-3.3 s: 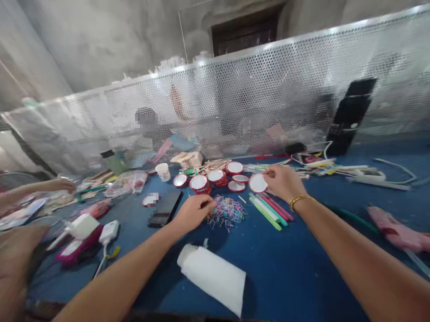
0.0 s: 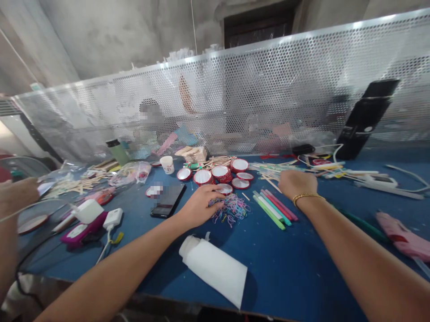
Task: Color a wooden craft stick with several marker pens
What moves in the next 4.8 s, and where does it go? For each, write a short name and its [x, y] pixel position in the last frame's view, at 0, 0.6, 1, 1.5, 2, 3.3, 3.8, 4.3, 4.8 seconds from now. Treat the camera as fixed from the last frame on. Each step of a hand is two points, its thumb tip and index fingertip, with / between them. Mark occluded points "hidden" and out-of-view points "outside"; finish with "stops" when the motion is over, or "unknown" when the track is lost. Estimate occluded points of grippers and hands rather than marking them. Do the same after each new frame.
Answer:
wooden craft stick: hidden [220, 191] [216, 196] [225, 204] [231, 201] [208, 192] [210, 194] [216, 193] [208, 189]
pink marker pen: [282, 205] [282, 205] [282, 205] [282, 205] [282, 205] [282, 205] [282, 205] [277, 204] [252, 183]
left hand: [223, 203]/[228, 200] [222, 192]/[224, 194] [220, 189]/[219, 191] [232, 208]/[228, 203] [231, 213]/[228, 215] [219, 185]/[222, 197] [224, 192]/[225, 199] [224, 193]/[226, 200] [224, 192]/[223, 191]

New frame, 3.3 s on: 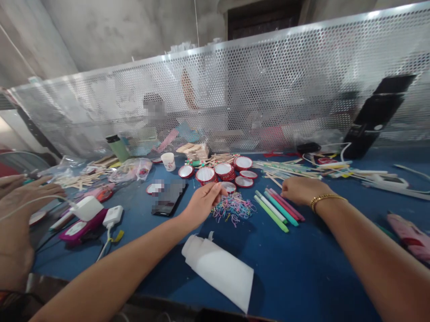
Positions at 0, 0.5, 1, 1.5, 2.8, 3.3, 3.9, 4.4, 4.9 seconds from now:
wooden craft stick: [212, 191] [214, 192] [220, 191] [212, 187] [221, 202] [230, 218] [229, 211] [225, 215] [233, 209]
pink marker pen: [288, 205] [288, 205] [284, 204] [259, 182] [291, 167] [266, 182] [258, 193] [257, 192] [268, 186]
left hand: [223, 183]/[226, 196] [228, 191]/[230, 198] [229, 191]/[230, 199] [230, 191]/[228, 189] [239, 205]/[233, 202] [238, 232]/[235, 228] [240, 223]/[239, 212] [245, 211]/[242, 220] [246, 206]/[248, 217]
right hand: [285, 191]/[287, 195] [277, 197]/[279, 199] [283, 200]/[284, 203] [262, 189]/[263, 189] [275, 151]/[264, 152] [248, 175]/[241, 176] [240, 188]/[235, 185] [234, 197]/[234, 185] [242, 185]/[248, 179]

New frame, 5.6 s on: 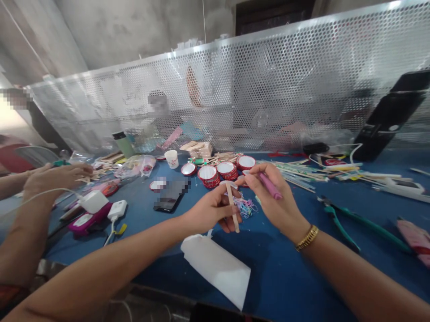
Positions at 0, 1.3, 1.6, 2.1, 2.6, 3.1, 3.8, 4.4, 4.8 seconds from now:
wooden craft stick: [232, 207] [213, 189] [217, 191] [230, 200] [229, 216] stops
pink marker pen: [267, 183] [258, 182] [260, 182] [259, 188] [251, 194] [263, 200] [251, 206] stops
left hand: [245, 207]/[240, 198] [219, 189]/[218, 190] [222, 193]/[222, 192] [230, 209]/[234, 212] [239, 213]/[237, 217] [236, 208]/[234, 211] stops
right hand: [247, 176]/[251, 176] [241, 177]/[247, 183] [239, 180]/[248, 181] [239, 182]/[247, 183] [230, 196]/[240, 188] [243, 188]/[237, 186] [235, 196]/[238, 202] stops

